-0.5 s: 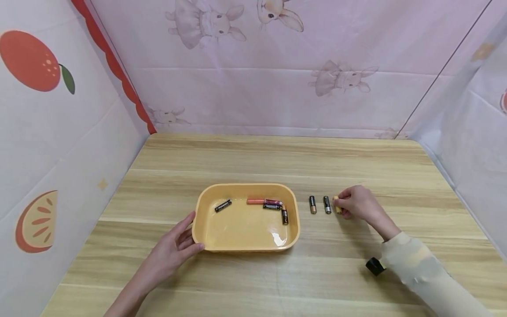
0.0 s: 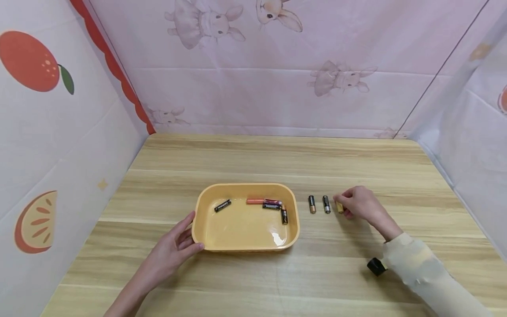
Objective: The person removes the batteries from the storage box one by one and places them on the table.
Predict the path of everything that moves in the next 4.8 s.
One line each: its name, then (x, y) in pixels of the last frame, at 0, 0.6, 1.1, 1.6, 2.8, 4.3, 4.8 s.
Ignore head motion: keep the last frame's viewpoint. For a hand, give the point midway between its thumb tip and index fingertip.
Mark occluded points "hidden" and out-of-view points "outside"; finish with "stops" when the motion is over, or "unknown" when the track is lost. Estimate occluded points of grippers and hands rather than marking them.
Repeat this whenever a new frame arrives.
right hand: (332, 203) (334, 203) (334, 203) (337, 203) (299, 167) (252, 210) (254, 208)

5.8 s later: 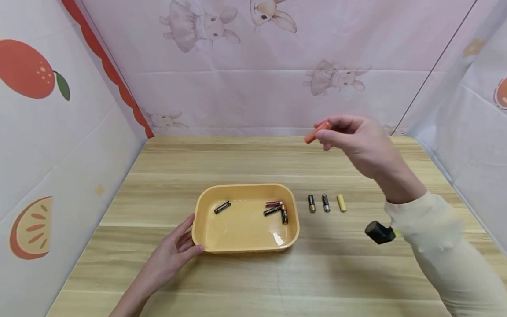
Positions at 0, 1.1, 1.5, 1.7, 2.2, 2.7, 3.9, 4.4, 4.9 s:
orange battery: (316, 133) (358, 153) (356, 175) (354, 186) (352, 201) stops
right hand: (310, 134) (349, 151) (348, 175) (347, 185) (344, 201) (344, 203) (346, 190) (313, 165) (259, 162)

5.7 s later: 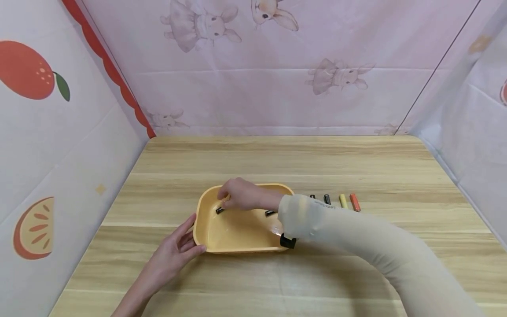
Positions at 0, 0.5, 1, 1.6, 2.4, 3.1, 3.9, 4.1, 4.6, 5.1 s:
black battery with pale lettering: (222, 209) (223, 206) (222, 208) (223, 204) (282, 147) (341, 157) (370, 181) (370, 188) (366, 199) (362, 202)
right hand: (217, 202) (227, 207) (225, 208) (227, 209) (278, 154) (335, 160) (365, 180) (364, 187) (360, 201) (357, 205)

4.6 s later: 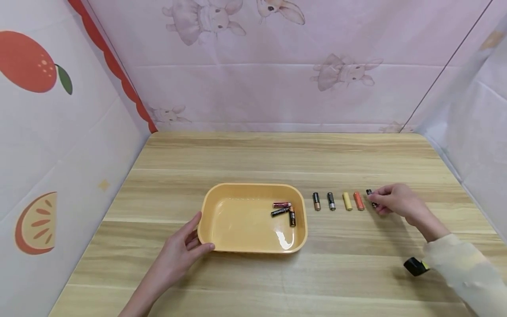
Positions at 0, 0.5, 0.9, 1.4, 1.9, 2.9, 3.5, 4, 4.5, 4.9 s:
right hand: (364, 200) (362, 204) (362, 203) (365, 201) (364, 188) (306, 172) (276, 204) (281, 212) (279, 210) (274, 213)

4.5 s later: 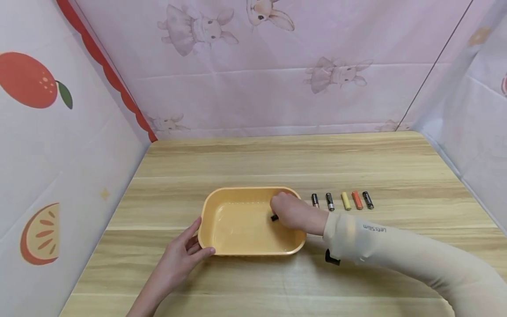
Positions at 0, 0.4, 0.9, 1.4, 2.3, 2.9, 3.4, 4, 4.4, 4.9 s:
black battery: (276, 217) (271, 213) (273, 188) (303, 161) (375, 147) (391, 165) (388, 177) (381, 195) (379, 200) (377, 200)
right hand: (278, 212) (272, 215) (272, 194) (298, 164) (369, 152) (384, 167) (380, 179) (373, 197) (372, 203) (370, 202)

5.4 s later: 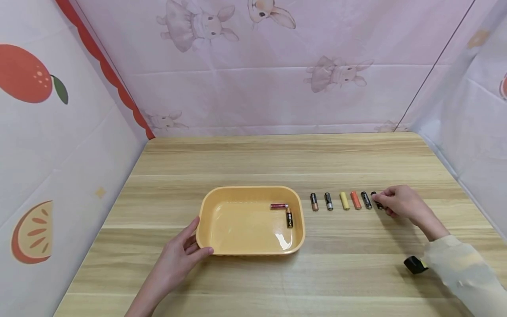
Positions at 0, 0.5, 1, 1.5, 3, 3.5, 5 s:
dark red battery: (279, 206) (279, 206) (279, 206) (279, 206) (275, 206) (273, 210) (330, 149)
right hand: (371, 201) (374, 202) (369, 187) (333, 175) (273, 209) (274, 208) (323, 150)

